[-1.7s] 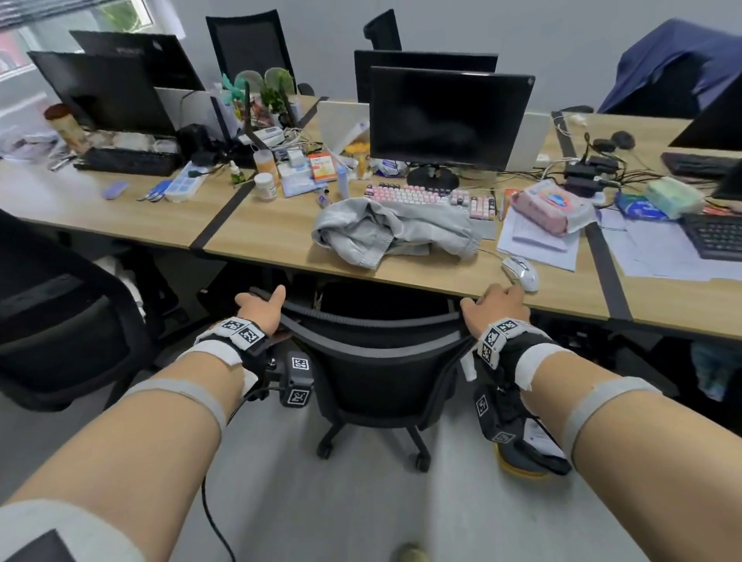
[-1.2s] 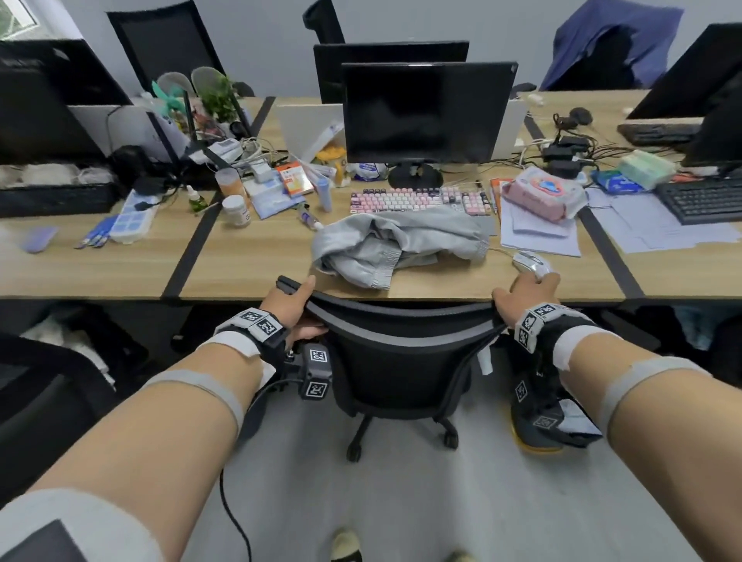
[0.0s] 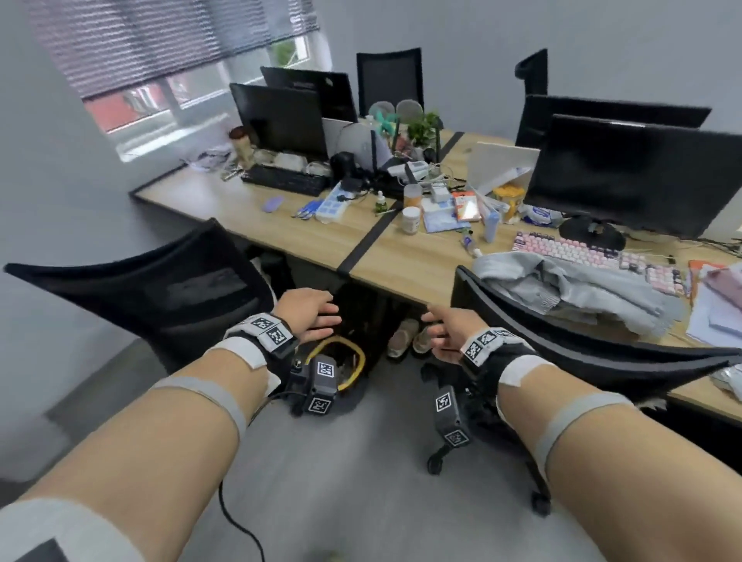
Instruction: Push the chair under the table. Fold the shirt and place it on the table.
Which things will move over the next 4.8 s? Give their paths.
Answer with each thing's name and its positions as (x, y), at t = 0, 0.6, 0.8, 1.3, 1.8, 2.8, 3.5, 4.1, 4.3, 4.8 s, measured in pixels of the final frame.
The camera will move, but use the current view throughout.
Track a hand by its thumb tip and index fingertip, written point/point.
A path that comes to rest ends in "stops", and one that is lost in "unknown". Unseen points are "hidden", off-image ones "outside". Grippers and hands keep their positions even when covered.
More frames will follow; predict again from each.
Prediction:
black mesh office chair with cartoon cushion: (180, 301) (92, 309) (102, 303) (107, 287) (108, 254) (135, 211) hidden hidden hidden hidden
left hand: (330, 297)/(334, 300) (25, 278)/(28, 297) (29, 249)/(41, 282) (62, 247)/(57, 257) (82, 202)/(85, 213) (130, 194)/(139, 210) (421, 354)/(380, 360) unknown
right hand: (428, 309)/(425, 322) (179, 258)/(198, 265) (182, 231)/(221, 233) (172, 224)/(184, 232) (160, 208)/(169, 220) (175, 207)/(191, 211) (440, 470)/(400, 477) unknown

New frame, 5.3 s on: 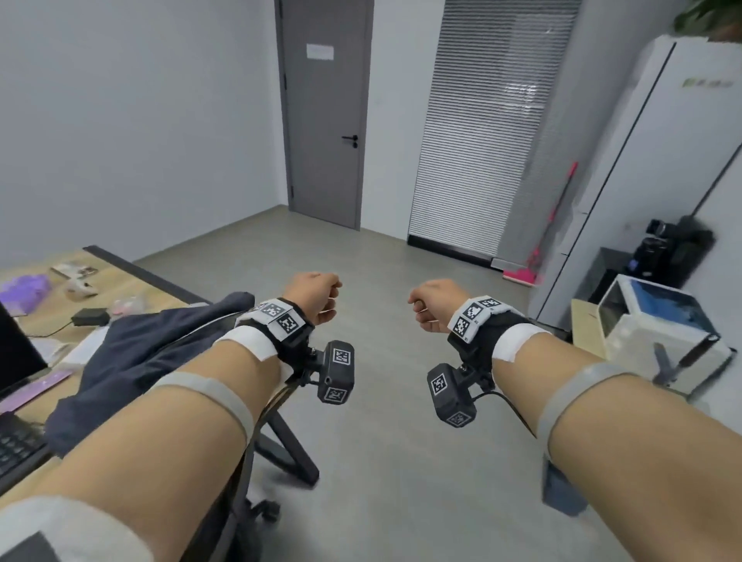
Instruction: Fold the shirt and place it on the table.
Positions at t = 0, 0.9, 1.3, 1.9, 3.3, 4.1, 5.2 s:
left hand: (336, 279)/(342, 286) (260, 188)/(263, 187) (193, 167)/(202, 166) (109, 156)/(118, 155) outside outside outside
right hand: (413, 302)/(414, 302) (289, 183)/(288, 182) (228, 158)/(227, 155) (127, 146)/(133, 144) outside outside outside

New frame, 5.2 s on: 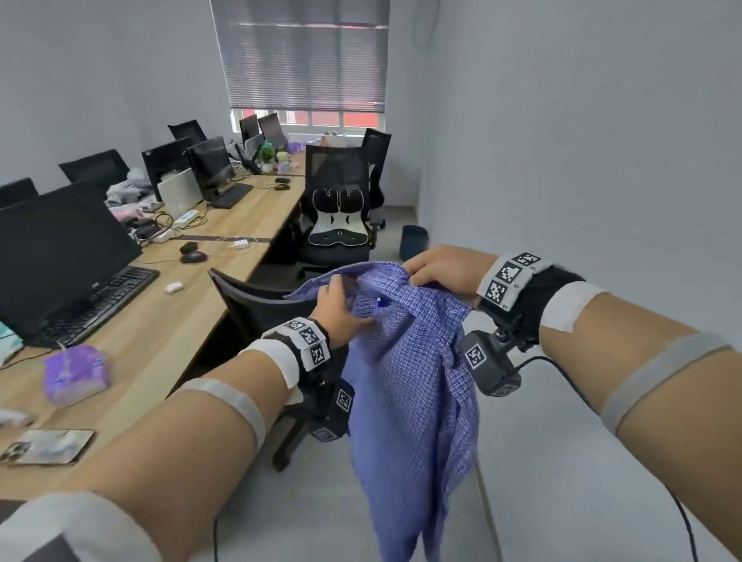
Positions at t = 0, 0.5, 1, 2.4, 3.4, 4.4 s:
blue checked shirt: (406, 388) (473, 411) (373, 409) (179, 424) (118, 466) outside
left hand: (381, 327)/(356, 292) (429, 339)/(414, 341) (329, 245)/(345, 215) (46, 347)/(52, 345) outside/(47, 334) (9, 288)/outside
right hand: (411, 286)/(401, 291) (462, 255)/(474, 283) (476, 250)/(464, 228) (262, 252)/(280, 259) (176, 271)/(175, 288) (50, 248)/(34, 229)

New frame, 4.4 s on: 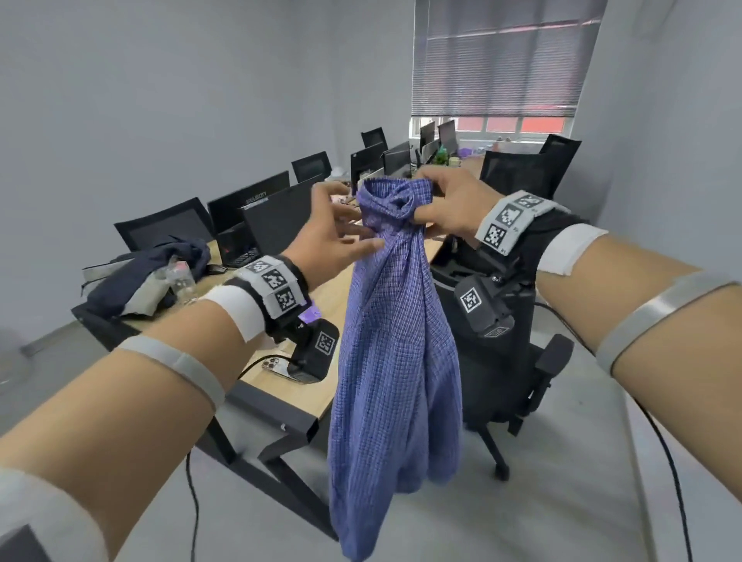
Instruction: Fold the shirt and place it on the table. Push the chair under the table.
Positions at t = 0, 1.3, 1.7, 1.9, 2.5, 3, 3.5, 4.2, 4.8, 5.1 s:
blue checked shirt: (394, 359) (337, 318) (354, 296) (362, 269) (359, 278) (342, 285) stops
black mesh office chair: (493, 365) (493, 365) (493, 365) (493, 365) (493, 365) (493, 365) (493, 365) (474, 337) (484, 338) (497, 340)
left hand: (382, 244)/(352, 202) (326, 272)/(336, 259) (338, 208)/(340, 211) (359, 207)/(359, 207) (362, 270)/(351, 261) (341, 281)/(329, 272) (401, 227)/(402, 230) (475, 287)/(470, 294) (448, 269)/(430, 292) (449, 286)/(438, 299)
right hand: (412, 220)/(411, 205) (361, 230)/(363, 241) (334, 268)/(336, 254) (363, 253)/(359, 242) (351, 254)/(358, 262) (354, 267)/(363, 270) (403, 224)/(405, 224) (514, 291)/(519, 305) (539, 285)/(540, 304) (547, 286)/(555, 301)

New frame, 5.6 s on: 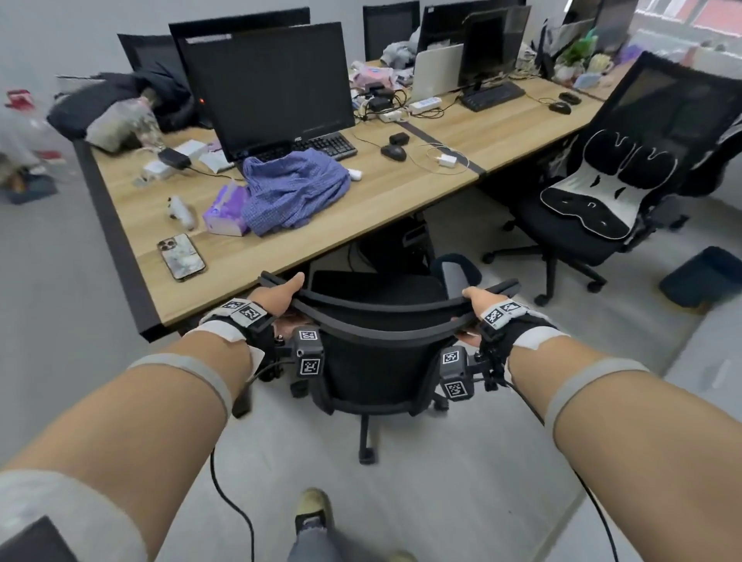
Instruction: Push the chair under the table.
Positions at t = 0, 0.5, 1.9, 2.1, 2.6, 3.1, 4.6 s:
black mesh office chair: (377, 362) (333, 337) (317, 290) stops
black office chair with black-and-white seat support: (620, 168) (620, 168) (620, 168) (620, 168) (620, 168) (620, 168) (604, 162)
left hand: (310, 271)/(303, 294) (248, 254)/(250, 279) (365, 217)/(372, 247) (441, 195)/(436, 218) (629, 128)/(630, 135) (714, 93)/(713, 99) (692, 72)/(688, 78)
right hand: (460, 291)/(467, 297) (394, 244)/(404, 256) (419, 182)/(417, 198) (477, 171)/(470, 180) (687, 160)/(687, 161) outside (695, 52)/(679, 46)

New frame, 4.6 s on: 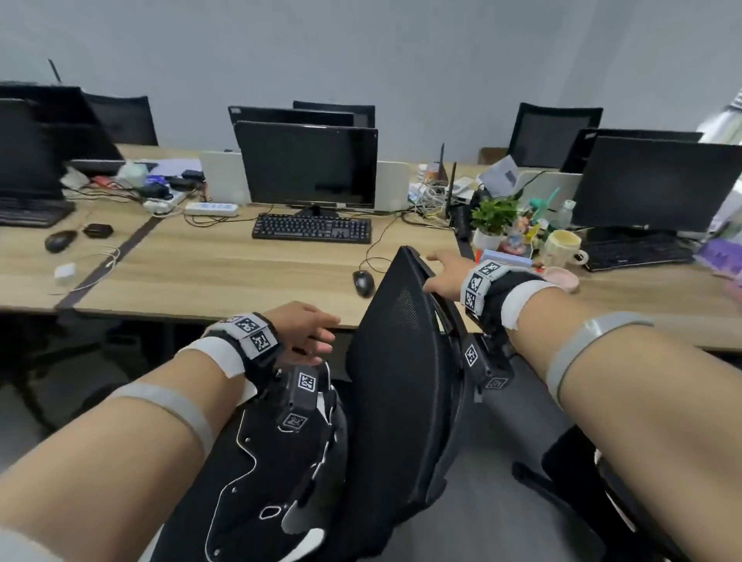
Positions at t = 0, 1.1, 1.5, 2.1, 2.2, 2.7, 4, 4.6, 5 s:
black office chair with black-and-white seat support: (388, 406) (352, 438) (336, 453) (300, 385) (298, 378) (273, 354) (342, 386) hidden hidden
black office chair with cream seat support: (603, 498) (603, 498) (603, 498) (603, 498) (603, 498) (603, 498) (603, 498) outside outside

